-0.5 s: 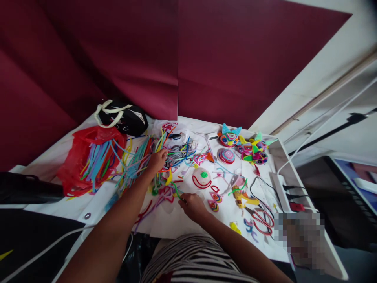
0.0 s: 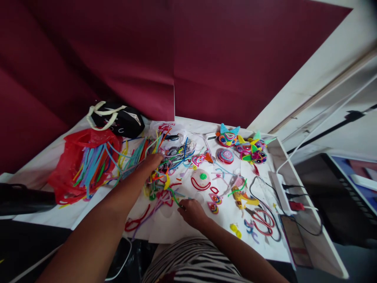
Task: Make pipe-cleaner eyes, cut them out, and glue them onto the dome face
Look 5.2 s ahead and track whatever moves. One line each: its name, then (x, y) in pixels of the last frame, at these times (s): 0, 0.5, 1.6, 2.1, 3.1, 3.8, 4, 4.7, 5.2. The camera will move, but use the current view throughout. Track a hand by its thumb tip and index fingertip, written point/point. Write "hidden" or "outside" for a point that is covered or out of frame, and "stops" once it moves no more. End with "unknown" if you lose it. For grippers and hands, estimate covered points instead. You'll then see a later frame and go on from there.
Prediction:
short red pipe cleaner piece: hidden hidden (203, 176) (205, 180) (207, 187) (206, 190) (206, 193) (206, 197) (206, 194)
right hand: (179, 212)/(181, 208) (179, 212)/(181, 207) (207, 178)/(204, 170) (208, 187)/(208, 184) (205, 188)/(206, 184) (207, 191)/(204, 190) (208, 191)/(205, 190) (206, 195)/(204, 194) (206, 194)/(204, 192)

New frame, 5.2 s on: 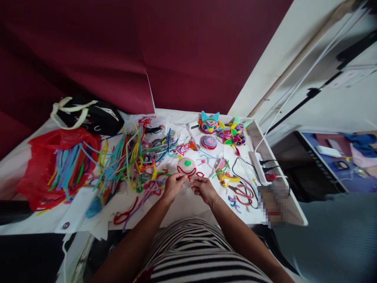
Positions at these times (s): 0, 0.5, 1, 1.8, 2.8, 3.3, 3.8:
short red pipe cleaner piece: (190, 179) (190, 180) (190, 176) (190, 177) (188, 171) stops
left hand: (188, 175)/(187, 178) (188, 177)/(188, 179) (187, 174)/(188, 176) (186, 178)/(186, 181) (186, 173)/(184, 170) stops

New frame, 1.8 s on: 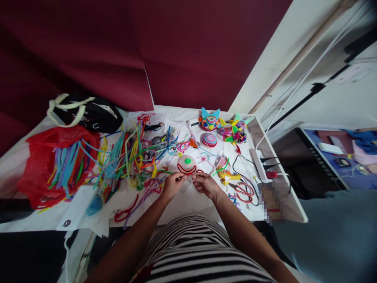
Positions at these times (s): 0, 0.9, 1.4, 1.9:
left hand: (186, 176)/(186, 179) (186, 171)/(184, 168) stops

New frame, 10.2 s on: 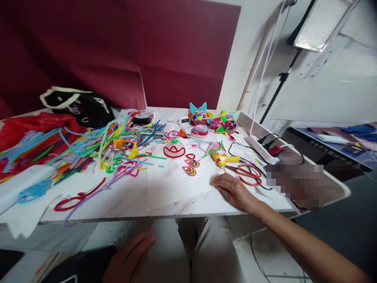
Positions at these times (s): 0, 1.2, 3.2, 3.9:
left hand: (144, 247)/(156, 234) (163, 145)/(165, 141) (160, 147)/(164, 146) (159, 148)/(163, 147)
right hand: (218, 188)/(211, 186) (203, 161)/(201, 161) unknown

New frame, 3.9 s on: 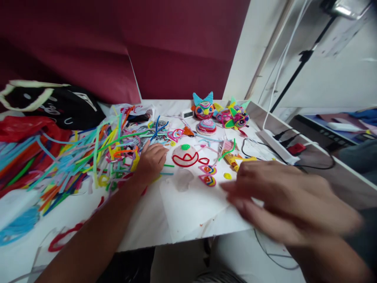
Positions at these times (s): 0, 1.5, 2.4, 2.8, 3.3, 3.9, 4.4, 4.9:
left hand: (166, 154)/(170, 152) (168, 155)/(168, 157) (179, 166)/(177, 151) (179, 166)/(178, 151) (164, 154)/(166, 149) (129, 156)/(126, 153) (125, 152)/(123, 153) (126, 156)/(127, 153)
right hand: (260, 228)/(253, 214) (221, 147)/(218, 150) (202, 165)/(191, 158) (203, 166)/(191, 158) (204, 162)/(196, 157) (207, 160)/(201, 157) (206, 162)/(200, 160) (207, 161)/(202, 161)

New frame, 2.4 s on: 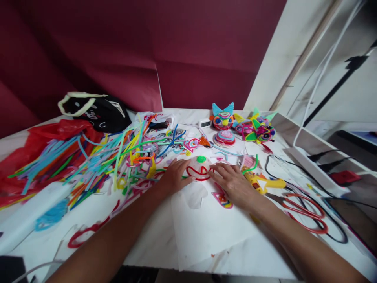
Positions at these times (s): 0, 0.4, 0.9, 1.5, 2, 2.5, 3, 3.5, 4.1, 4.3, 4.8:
left hand: (193, 178)/(193, 162) (194, 178)/(193, 162) (180, 164)/(181, 158) (146, 161)/(144, 158) (143, 157)/(142, 158) (144, 161)/(145, 158) (145, 158)/(143, 157) (151, 153)/(152, 148) (170, 164)/(168, 163) (170, 163)/(169, 165) (177, 163)/(176, 166)
right hand: (218, 181)/(206, 172) (220, 182)/(206, 171) (222, 178)/(212, 171) (225, 178)/(219, 173) (224, 179)/(217, 176) (225, 178)/(219, 177) stops

